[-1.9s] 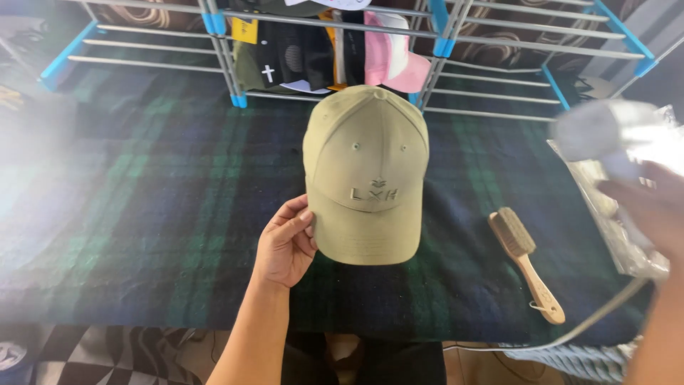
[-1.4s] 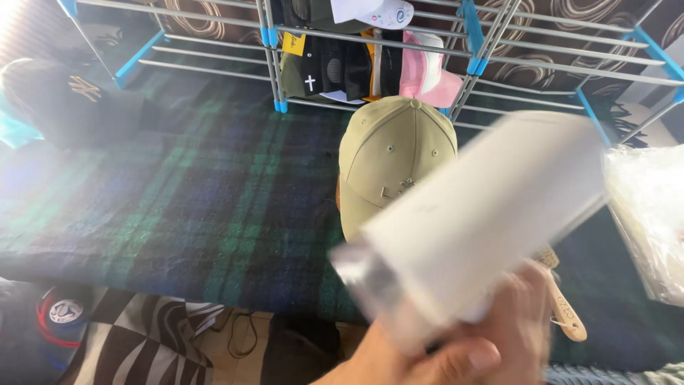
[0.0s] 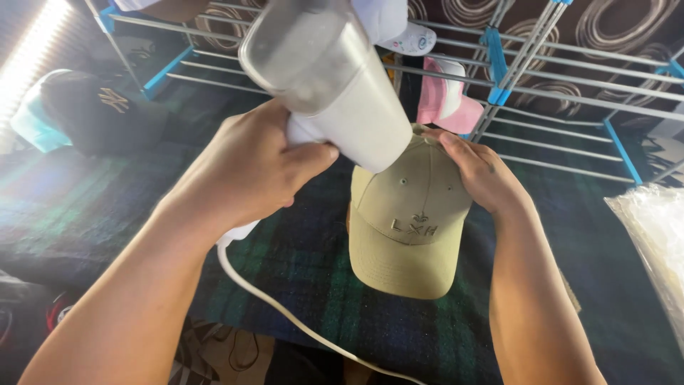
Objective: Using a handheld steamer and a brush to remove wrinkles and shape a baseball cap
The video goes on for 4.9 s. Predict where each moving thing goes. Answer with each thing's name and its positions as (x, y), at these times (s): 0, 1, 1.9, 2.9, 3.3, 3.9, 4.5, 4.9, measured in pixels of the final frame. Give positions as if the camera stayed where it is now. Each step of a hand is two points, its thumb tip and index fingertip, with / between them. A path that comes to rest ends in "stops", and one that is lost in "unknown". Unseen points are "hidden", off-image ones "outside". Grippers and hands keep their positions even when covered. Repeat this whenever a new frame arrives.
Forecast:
white handheld steamer: (331, 96) (418, 95) (377, 136) (344, 257) (292, 224) (358, 92) (317, 109) (303, 184)
left hand: (329, 146)/(321, 144) (383, 142)/(364, 128) (362, 196)/(353, 174) (328, 301)/(313, 265) (290, 270)/(282, 253) (344, 130)/(322, 124) (305, 148)/(304, 152) (304, 212)/(299, 225)
right hand: (445, 134)/(418, 134) (443, 134)/(419, 142) (447, 134)/(430, 130) (447, 134)/(427, 130) (446, 133)/(429, 130) (397, 122)/(388, 133) (407, 122)/(404, 130) (408, 122)/(404, 130)

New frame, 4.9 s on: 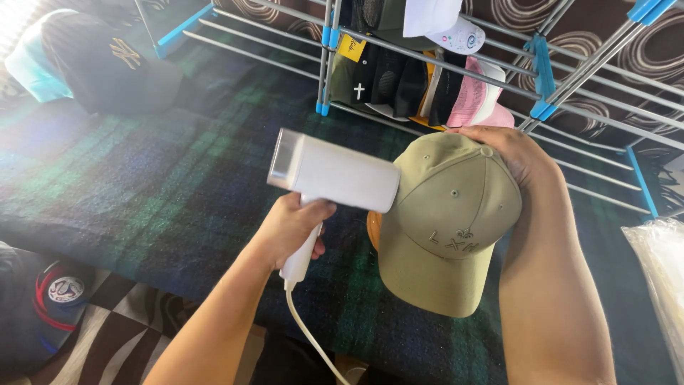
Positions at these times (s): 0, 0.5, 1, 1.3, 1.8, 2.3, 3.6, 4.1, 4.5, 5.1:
white handheld steamer: (333, 176) (361, 125) (318, 167) (426, 88) (371, 103) (321, 188) (519, 111) (399, 223) (386, 274) (612, 291)
left hand: (332, 207)/(323, 218) (356, 170)/(344, 178) (323, 202)/(308, 212) (405, 137)/(377, 142) (361, 146)/(337, 153) (324, 224)/(310, 235) (460, 160)/(446, 141) (379, 264)/(368, 201) (354, 302)/(351, 274) (515, 255)/(510, 257)
right hand: (459, 127)/(450, 133) (456, 125)/(450, 133) (464, 138)/(447, 143) (456, 118)/(449, 125) (464, 122)/(458, 125) (466, 127)/(463, 128) (466, 136)/(456, 137) (469, 145)/(450, 135) (469, 131)/(452, 134) (463, 130)/(451, 134)

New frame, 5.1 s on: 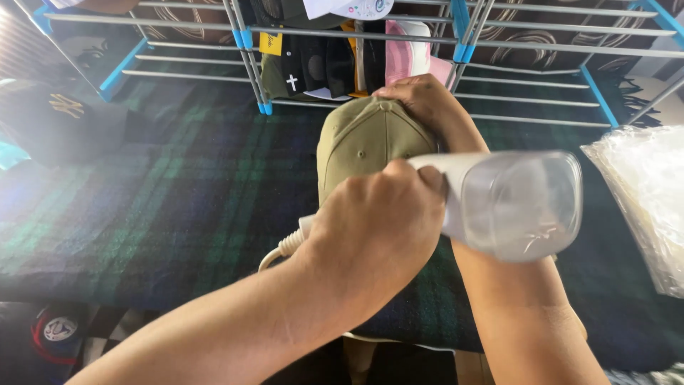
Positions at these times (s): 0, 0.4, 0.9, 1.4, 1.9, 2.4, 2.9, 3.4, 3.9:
white handheld steamer: (494, 203) (453, 241) (586, 262) (515, 135) (484, 141) (492, 200) (481, 222) (492, 229) (486, 243)
left hand: (408, 193)/(407, 197) (418, 287)/(401, 232) (502, 307)/(508, 250) (333, 242)/(305, 222) (349, 241)/(352, 226) stops
right hand: (380, 92)/(374, 100) (568, 274)/(518, 292) (513, 289)/(495, 246) (486, 190)/(483, 193) (458, 187)/(459, 218) (466, 240)/(482, 205) (455, 271)/(464, 254) (463, 251)/(449, 281) (450, 271)/(469, 244)

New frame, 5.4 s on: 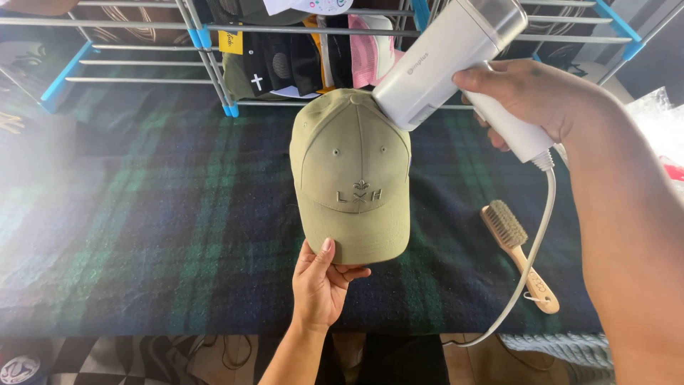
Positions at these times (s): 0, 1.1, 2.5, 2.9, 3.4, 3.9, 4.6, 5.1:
white handheld steamer: (451, 62) (481, 105) (476, 178) (475, 84) (447, 65) (465, 143) (454, 167) (447, 88)
left hand: (328, 242)/(331, 225) (327, 242)/(332, 230) (326, 242)/(332, 230) (328, 242)/(333, 228) (326, 243)/(332, 232) (326, 242)/(330, 229) (306, 233)/(328, 213) (300, 234)/(335, 213)
right hand: (458, 78)/(469, 105) (482, 133)/(473, 151) (475, 199)/(472, 213) (479, 123)/(480, 133) (459, 82)/(456, 108) (473, 158)/(462, 175) (458, 178)/(443, 199) (428, 138)/(440, 95)

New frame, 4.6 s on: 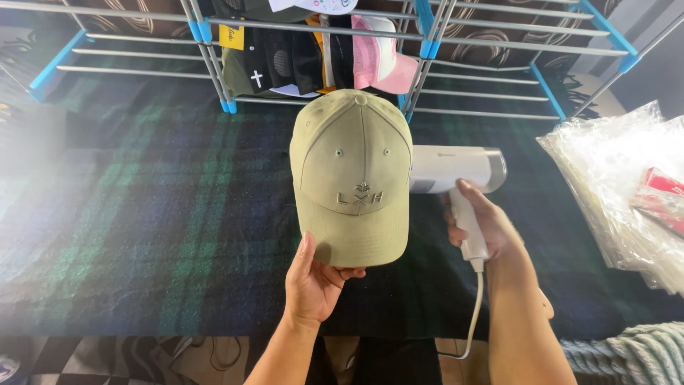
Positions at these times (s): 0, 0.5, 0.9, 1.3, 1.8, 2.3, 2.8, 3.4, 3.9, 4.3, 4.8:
white handheld steamer: (456, 171) (461, 90) (471, 164) (466, 224) (399, 75) (393, 89) (374, 236) (316, 167) (255, 202) (276, 208) (362, 224)
left hand: (308, 233)/(329, 213) (302, 235)/(336, 214) (293, 233)/(339, 226) (295, 236)/(336, 219) (297, 235)/(333, 212) (296, 235)/(331, 211) (289, 235)/(325, 209) (271, 238)/(327, 210) (258, 243)/(327, 211) (252, 246)/(334, 218) (251, 246)/(329, 217)
right hand: (461, 183)/(444, 203) (442, 140)/(451, 97) (444, 203)/(446, 252) (447, 256)/(458, 230) (397, 125)/(420, 108) (398, 128)/(425, 124) (402, 285)/(414, 235) (332, 216)/(380, 175) (291, 249)/(329, 221) (318, 257)/(353, 232) (379, 285)/(399, 243)

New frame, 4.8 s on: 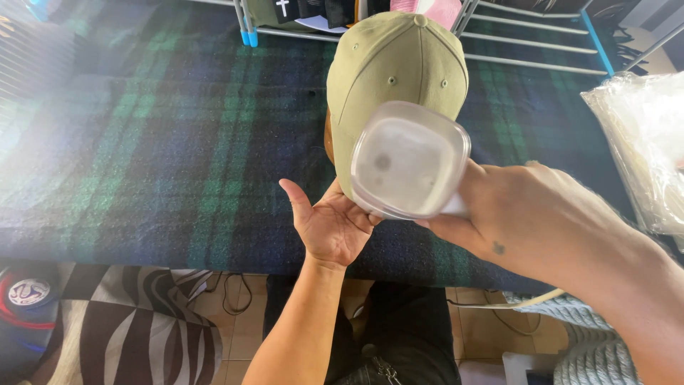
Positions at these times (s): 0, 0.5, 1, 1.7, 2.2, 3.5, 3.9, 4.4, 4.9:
white handheld steamer: (410, 163) (520, 191) (525, 146) (466, 180) (335, 154) (360, 147) (470, 180) (535, 149) (490, 175)
left hand: (281, 185)/(365, 159) (281, 183)/(360, 155) (334, 173)/(355, 151) (304, 175)/(352, 150) (285, 182)/(352, 155) (281, 184)/(363, 157) (280, 183)/(353, 151) stops
right hand: (427, 226)/(448, 185) (522, 241)/(522, 236) (523, 183)/(525, 194) (463, 229)/(471, 233) (367, 212)/(381, 166) (387, 205)/(402, 158) (475, 230)/(492, 224) (531, 194)/(537, 239) (489, 227)/(489, 197)

